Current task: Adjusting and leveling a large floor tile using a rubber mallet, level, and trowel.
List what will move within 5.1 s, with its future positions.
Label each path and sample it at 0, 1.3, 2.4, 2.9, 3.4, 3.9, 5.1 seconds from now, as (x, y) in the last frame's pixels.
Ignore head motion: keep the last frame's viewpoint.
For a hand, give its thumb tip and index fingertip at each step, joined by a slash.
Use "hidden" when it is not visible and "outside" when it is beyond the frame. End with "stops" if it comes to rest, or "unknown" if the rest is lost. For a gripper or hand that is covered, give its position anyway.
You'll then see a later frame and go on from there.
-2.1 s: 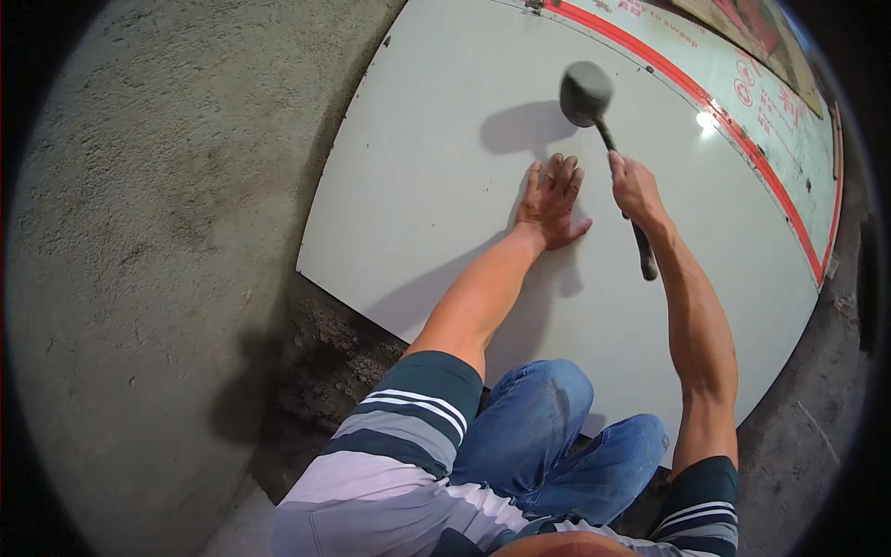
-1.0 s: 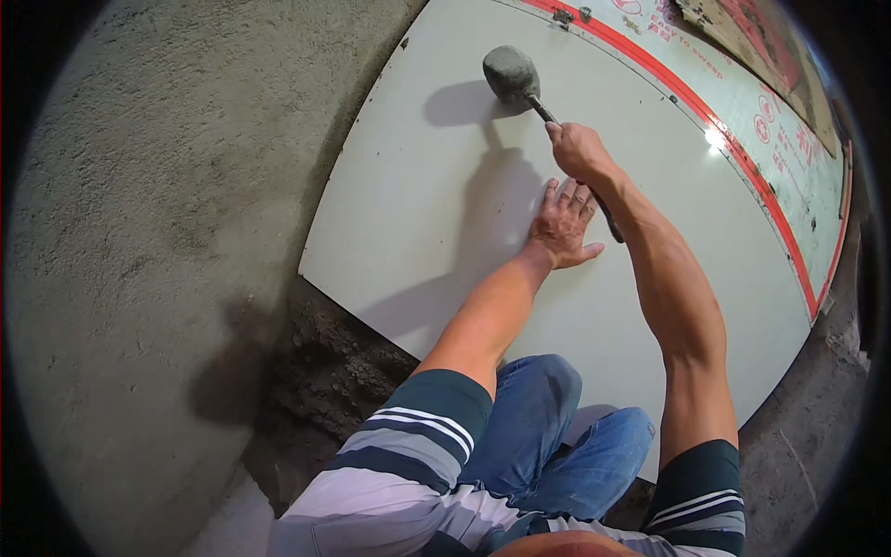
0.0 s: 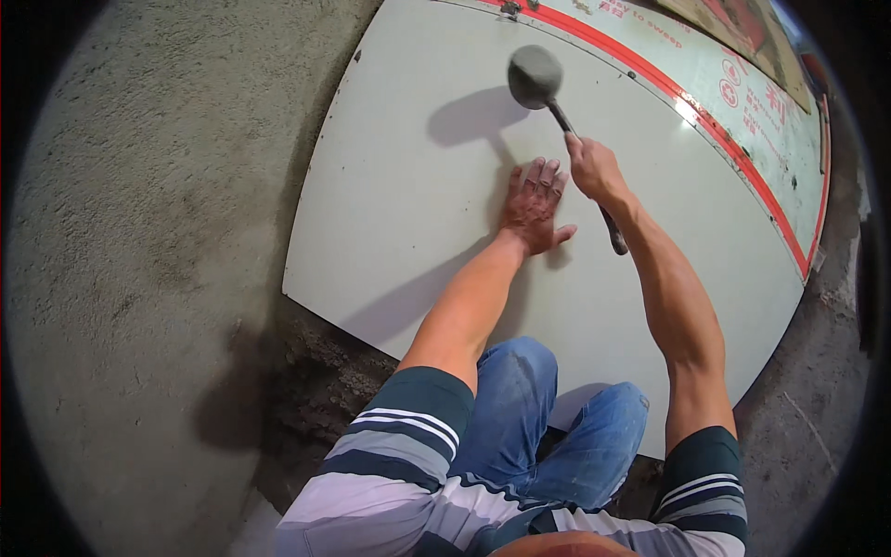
rubber mallet with black handle: (547, 97) (724, 367) (667, 402) (652, 406) (658, 405) (711, 376) (728, 314)
left hand: (574, 224)/(563, 170) (679, 334)/(717, 293) (684, 308)/(723, 275) unknown
right hand: (571, 131)/(574, 158) (711, 382)/(696, 381) (652, 420)/(640, 418) (635, 429)/(623, 430) (640, 426)/(628, 427) (697, 392)/(683, 390) (716, 339)/(706, 337)

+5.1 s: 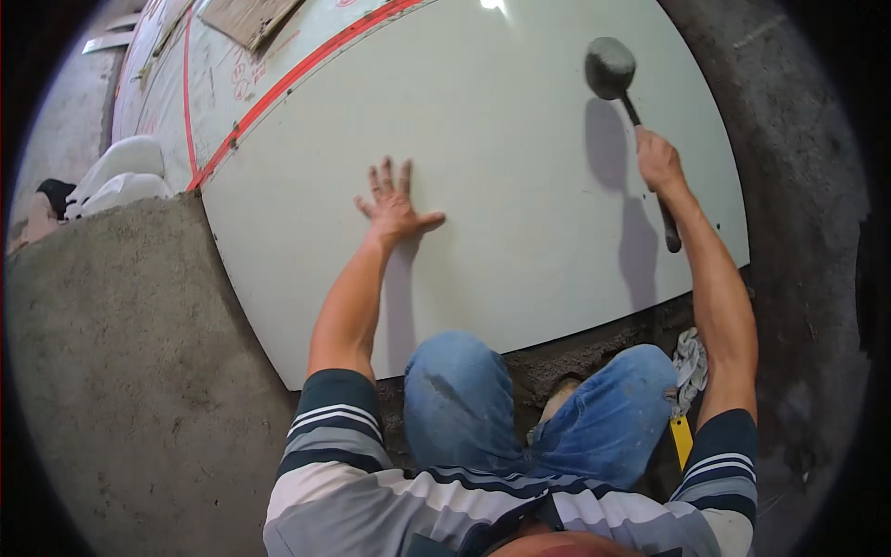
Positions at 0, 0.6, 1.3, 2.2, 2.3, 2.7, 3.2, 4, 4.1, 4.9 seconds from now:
rubber mallet with black handle: (620, 89) (437, 80) (382, 97) (384, 95) (375, 95) (338, 112) (369, 106) (398, 117) (399, 116) (401, 110)
left hand: (451, 218)/(418, 156) (445, 226)/(403, 161) (440, 229)/(406, 163) (433, 190)/(411, 151) (434, 190)/(412, 151) (433, 188)/(412, 149) (422, 185)/(406, 155) (259, 148)/(249, 157) (258, 148)/(249, 157) (251, 147)/(246, 152)
right hand: (637, 127)/(637, 140) (465, 96)/(488, 113) (406, 109)/(432, 125) (408, 103)/(434, 113) (403, 103)/(428, 113) (365, 113)/(393, 123) (394, 112)/(413, 113) (403, 120)/(418, 122) stops

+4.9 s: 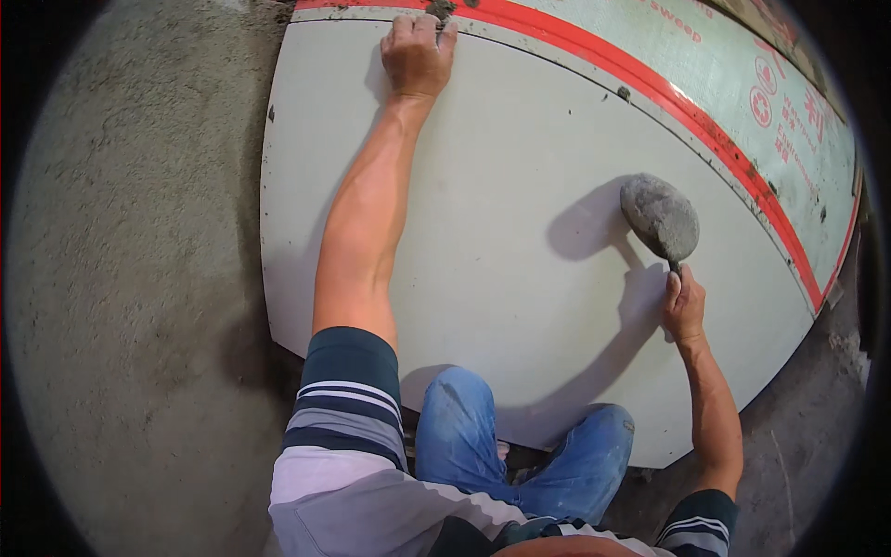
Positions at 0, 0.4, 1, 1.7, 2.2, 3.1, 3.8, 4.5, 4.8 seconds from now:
rubber mallet with black handle: (670, 246) (669, 242) (659, 228) (668, 190) (605, 282) (419, 416) (423, 357) (486, 178) (441, 156)
left hand: (449, 24)/(430, 21) (438, 17)/(419, 16) (443, 44)/(403, 32) (463, 308)/(447, 272) (516, 400)/(509, 377) (525, 413)/(528, 391) (487, 371)/(484, 349) (483, 318)/(468, 276) (484, 317)/(468, 273)
right hand: (671, 270)/(674, 279) (674, 270)/(675, 280) (665, 261)/(671, 269) (675, 236)/(679, 242) (617, 319)/(628, 319) (455, 409)/(459, 406) (471, 369)/(472, 351) (518, 221)/(530, 249) (476, 199)/(498, 229)

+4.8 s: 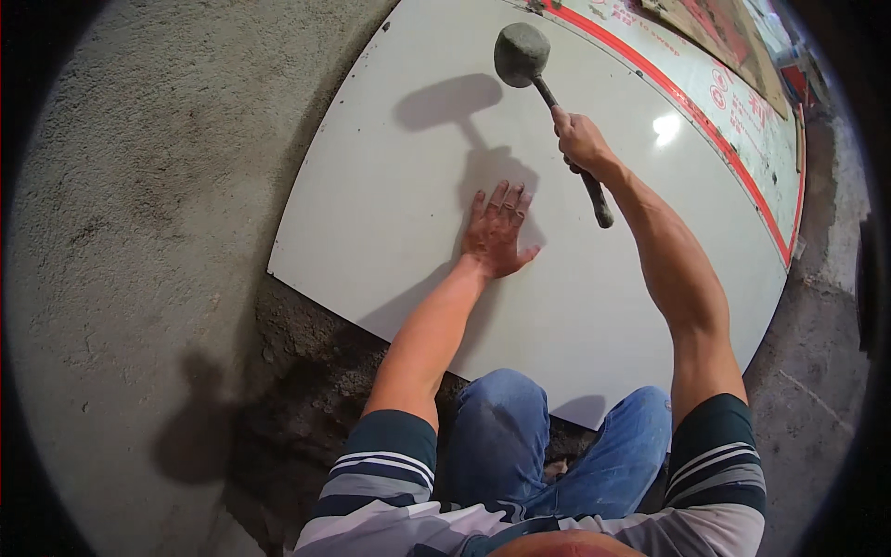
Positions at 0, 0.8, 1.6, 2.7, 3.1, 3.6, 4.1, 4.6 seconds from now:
rubber mallet with black handle: (533, 75) (589, 116) (703, 248) (691, 285) (687, 289) (687, 289) (716, 292) (732, 282)
left hand: (534, 246)/(524, 195) (533, 232)/(523, 180) (643, 266)/(658, 230) (706, 189)/(717, 167) (703, 189)/(715, 169) (691, 177)/(704, 156) (483, 105)/(463, 69) (452, 6)/outside
right hand: (555, 108)/(564, 141) (605, 150)/(607, 181) (699, 282)/(680, 294) (679, 312)/(674, 317) (755, 272)/(766, 275) (742, 260)/(757, 259) (684, 321)/(681, 323) (719, 322)/(719, 331)

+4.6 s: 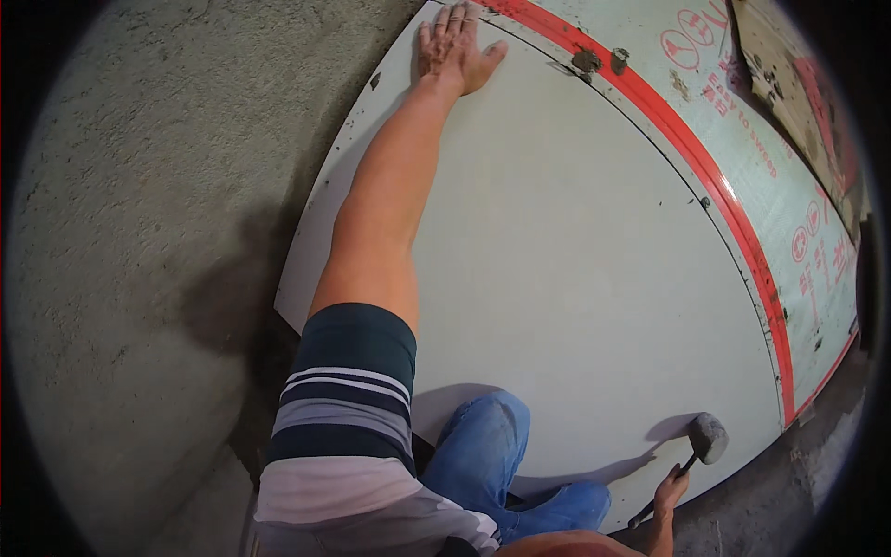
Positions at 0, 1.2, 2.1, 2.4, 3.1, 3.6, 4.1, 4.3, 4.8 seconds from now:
rubber mallet with black handle: (700, 450) (388, 318) (557, 349) (575, 303) (536, 268) stops
long yellow spirit level: hidden hidden hidden hidden outside outside outside outside (639, 484)
left hand: (503, 51)/(470, 3) (474, 366)/(465, 334) (488, 344)/(475, 305) (498, 307)/(489, 276) (474, 224)/(468, 199) (539, 276)/(557, 250) (551, 338)/(584, 293) (551, 348)/(587, 301) unknown
right hand: (679, 464)/(675, 470) (423, 329)/(443, 326) (591, 368)/(600, 364) (584, 336)/(593, 337) (521, 534)/(522, 537) outside outside outside (624, 424)/(626, 424)

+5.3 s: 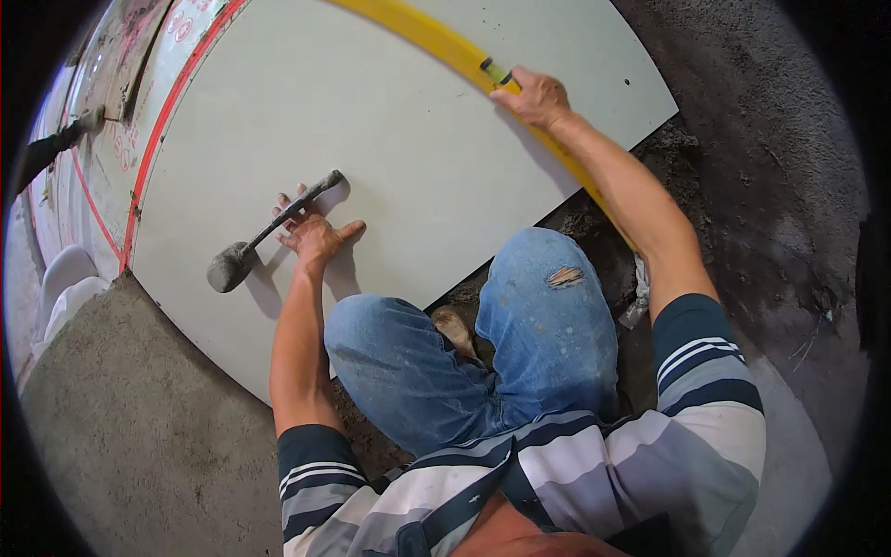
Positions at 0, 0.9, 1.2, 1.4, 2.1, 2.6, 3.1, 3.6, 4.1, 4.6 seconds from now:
rubber mallet with black handle: (246, 252) (246, 252) (246, 252) (246, 252) (246, 252) (246, 252) (246, 252) (246, 252) (243, 252) (413, 200)
long yellow spirit level: (491, 78) (496, 56) (496, 55) (500, 54) (505, 51) (506, 51) (513, 50) (506, 12) (526, 29) (526, 29)
right hand: (493, 96)/(515, 86) (625, 220)/(640, 194) (623, 219)/(636, 198) (625, 221)/(639, 199) (624, 231)/(647, 202) (634, 231)/(644, 213) (628, 206)/(642, 197) (625, 140)/(636, 127) (354, 204)/(322, 183) (356, 214)/(364, 206)

